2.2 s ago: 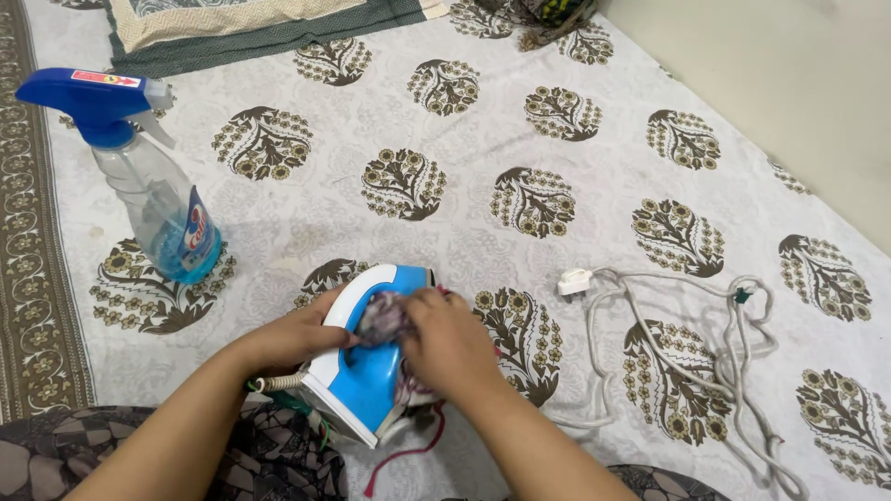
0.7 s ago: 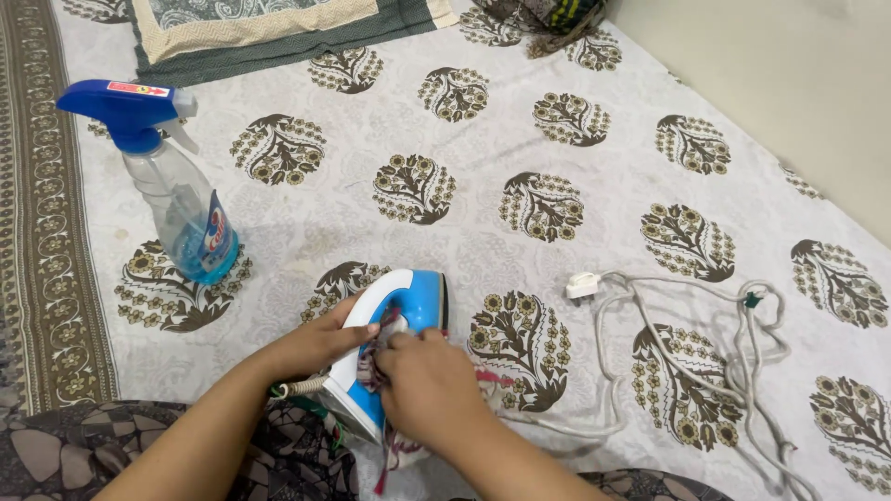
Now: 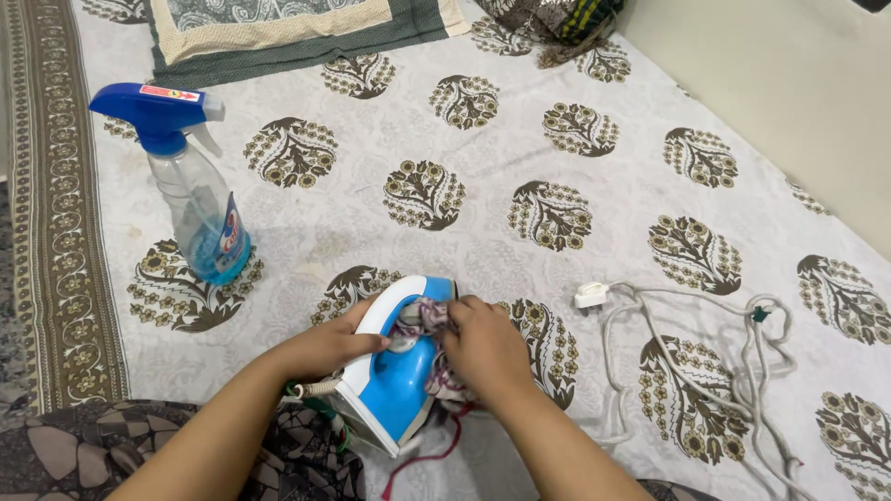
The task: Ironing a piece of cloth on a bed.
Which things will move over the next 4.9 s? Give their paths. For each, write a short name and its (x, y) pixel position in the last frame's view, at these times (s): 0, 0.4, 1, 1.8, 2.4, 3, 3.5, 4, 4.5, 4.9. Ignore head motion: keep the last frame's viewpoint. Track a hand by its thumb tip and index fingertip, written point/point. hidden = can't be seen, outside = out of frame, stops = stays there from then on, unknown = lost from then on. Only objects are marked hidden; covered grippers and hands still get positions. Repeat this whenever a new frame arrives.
blue and white iron: (393, 362) (391, 356) (382, 352) (378, 351) (386, 351) (393, 357) (372, 348) stops
spray bottle with blue trigger: (192, 192) (192, 192) (192, 192) (192, 192) (192, 192) (192, 192) (192, 192) (201, 197) (213, 219) (119, 331)
pink patterned rag: (434, 341) (400, 388) (428, 403) (438, 382) (453, 400) (470, 392) (416, 386) (404, 371) stops
left hand: (385, 345)/(393, 299) (381, 333)/(391, 304) (366, 319)/(343, 312) (367, 322)/(343, 321) (373, 323)/(343, 312) (385, 326)/(357, 317) (351, 321)/(324, 303) (222, 158)/(148, 78) (250, 184)/(253, 144) (274, 320)/(301, 283)
right hand: (442, 339)/(441, 323) (414, 402)/(400, 373) (447, 399)/(418, 392) (403, 388)/(382, 366) (429, 407)/(408, 392) (444, 370)/(437, 359) (412, 399)/(393, 372) (410, 396)/(393, 374) (417, 392)/(393, 370) (415, 392)/(389, 367)

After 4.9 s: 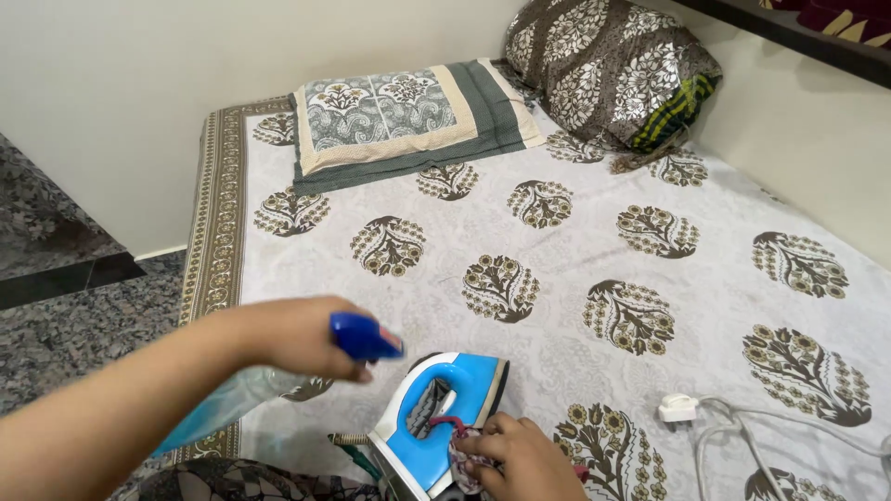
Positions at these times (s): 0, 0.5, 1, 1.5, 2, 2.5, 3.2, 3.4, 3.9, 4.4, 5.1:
blue and white iron: (437, 420) (437, 420) (437, 420) (437, 420) (437, 420) (453, 423) (455, 422) (457, 421) (461, 429) (469, 435) (459, 422)
spray bottle with blue trigger: (271, 383) (226, 395) (255, 397) (340, 297) (371, 289) (446, 306) stops
pink patterned rag: (471, 459) (471, 461) (473, 458) (488, 465) (490, 470) (490, 467) (478, 459) (514, 451) (549, 454) (497, 477) (504, 478)
left hand: (368, 387)/(390, 356) (354, 465)/(361, 438) (366, 459)/(373, 433) (354, 267)/(333, 235) (389, 294)/(350, 254) (431, 399)/(412, 388) (438, 401)/(417, 394) (439, 402)/(418, 401) (445, 398)/(422, 397) (456, 406)/(434, 398) (435, 393)/(415, 389)
right hand: (480, 477)/(456, 446) (481, 479)/(457, 450) (484, 479)/(458, 451) (505, 481)/(472, 455) (503, 481)/(476, 459) (502, 482)/(477, 455) (486, 485)/(466, 453) (478, 458)/(463, 431) (501, 444)/(477, 422) (509, 496)/(478, 469) (442, 500)/(426, 472)

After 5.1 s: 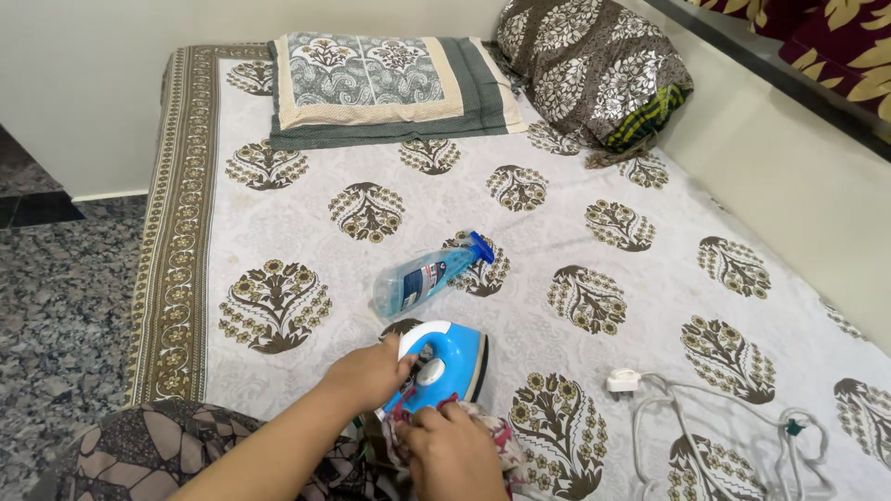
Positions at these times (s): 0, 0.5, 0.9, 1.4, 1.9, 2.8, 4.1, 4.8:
pink patterned rag: (473, 434) (449, 444) (451, 437) (469, 423) (458, 433) (476, 423) (489, 418) (495, 413)
left hand: (411, 356)/(390, 352) (409, 353)/(389, 348) (410, 353)/(389, 347) (413, 357)/(392, 353) (415, 354)/(394, 349) (424, 383)/(420, 349) (424, 373)/(416, 342) (428, 383)/(418, 353)
right hand: (414, 451)/(401, 427) (428, 455)/(428, 441) (435, 442)/(427, 435) (407, 437)/(401, 431) (460, 450)/(442, 441) (446, 427)/(439, 410) (482, 401)/(482, 394) (493, 375)/(494, 369)

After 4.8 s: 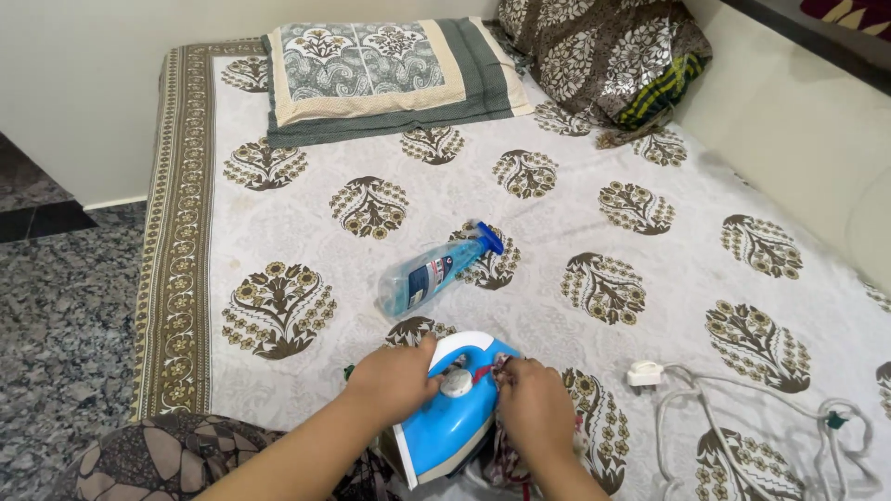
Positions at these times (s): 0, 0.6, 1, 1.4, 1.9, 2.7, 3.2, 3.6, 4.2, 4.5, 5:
blue and white iron: (448, 401) (466, 411) (465, 410) (457, 419) (451, 414) (455, 417) (459, 421) (452, 403) (451, 393) (451, 396) (437, 412)
pink patterned rag: (507, 417) (529, 462) (527, 447) (554, 456) (528, 428) (541, 429) (497, 452) (467, 439) (485, 454) (507, 444) (543, 423)
left hand: (435, 388)/(423, 356) (464, 395)/(442, 380) (463, 396)/(444, 382) (456, 393)/(435, 377) (459, 392)/(440, 380) (461, 392)/(442, 372) (456, 391)/(436, 377) (440, 379)/(430, 356) (433, 380)/(423, 353) (427, 369)/(428, 343) (431, 384)/(428, 358)
right hand: (503, 377)/(505, 371) (457, 445)/(456, 437) (453, 423)/(456, 407) (493, 445)/(477, 439) (459, 427)/(459, 417) (474, 421)/(473, 411) (474, 445)/(466, 420) (444, 465)/(436, 441) (431, 458)/(426, 441) (450, 440)/(446, 427) (481, 405)/(478, 396)

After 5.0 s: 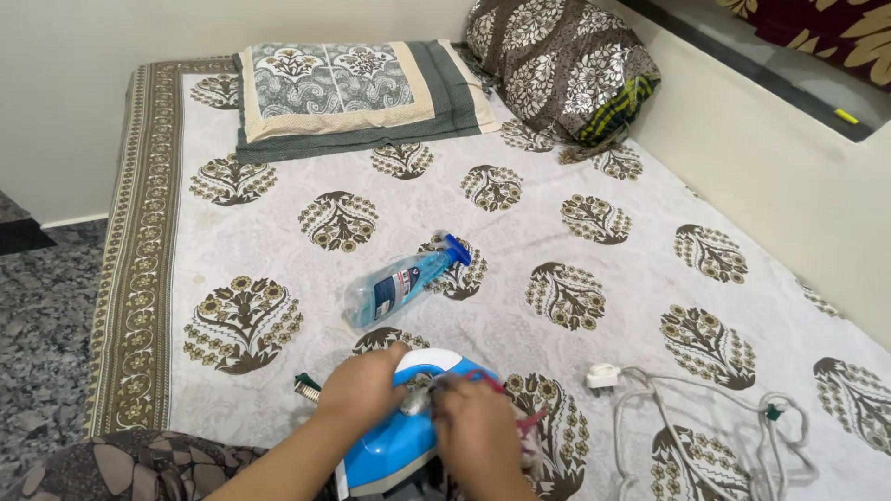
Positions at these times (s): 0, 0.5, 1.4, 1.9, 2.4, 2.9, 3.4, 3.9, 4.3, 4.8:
blue and white iron: (406, 420) (417, 445) (419, 452) (447, 413) (460, 411) (390, 421) (382, 431) (403, 420) (407, 423) (412, 409)
pink patterned rag: (508, 424) (506, 448) (525, 422) (607, 374) (628, 371) (599, 412) (508, 455) (601, 431) (530, 442) (597, 341)
left hand: (400, 393)/(398, 366) (414, 422)/(418, 390) (388, 467)/(377, 426) (437, 418)/(445, 400) (449, 365)/(447, 368) (381, 409)/(386, 395) (376, 436)/(366, 412) (384, 402)/(377, 397) stops
right hand: (448, 411)/(446, 402) (502, 395)/(506, 392) (534, 363)/(541, 359) (646, 324)/(647, 321) (673, 321)/(675, 315) (584, 359)/(578, 343) (508, 468)/(505, 447) (598, 420)/(595, 404) (527, 447)/(514, 364) (620, 290)/(649, 265)

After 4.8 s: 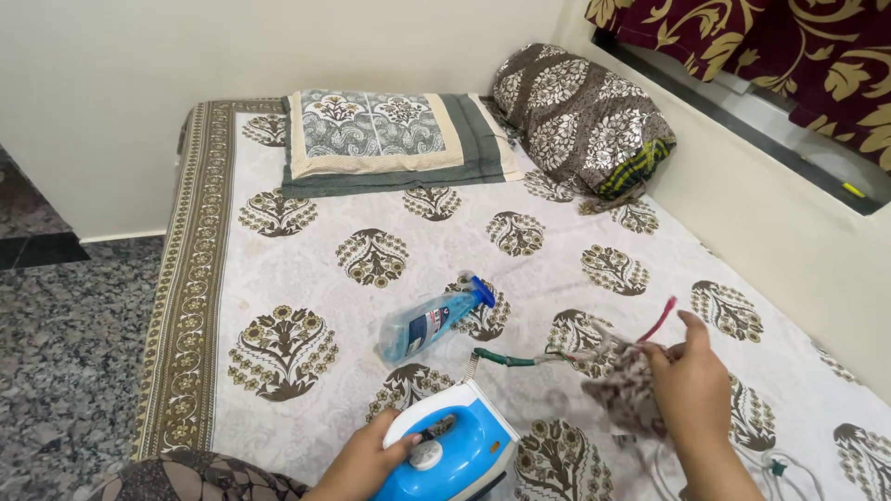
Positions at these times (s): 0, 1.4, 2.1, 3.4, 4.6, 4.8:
blue and white iron: (443, 448) (441, 452) (428, 463) (437, 462) (437, 450) (436, 445)
pink patterned rag: (629, 392) (542, 496) (485, 429) (495, 446) (491, 473) (469, 456)
left hand: (417, 440)/(407, 429) (418, 428)/(408, 420) (425, 436)/(411, 426) (438, 433)/(418, 429) (423, 416)/(408, 416) (421, 413)/(405, 415)
right hand: (653, 343)/(681, 321) outside/(542, 498) (462, 461)/(492, 406) (490, 467)/(467, 422) (500, 457)/(473, 425) (468, 484)/(449, 441)

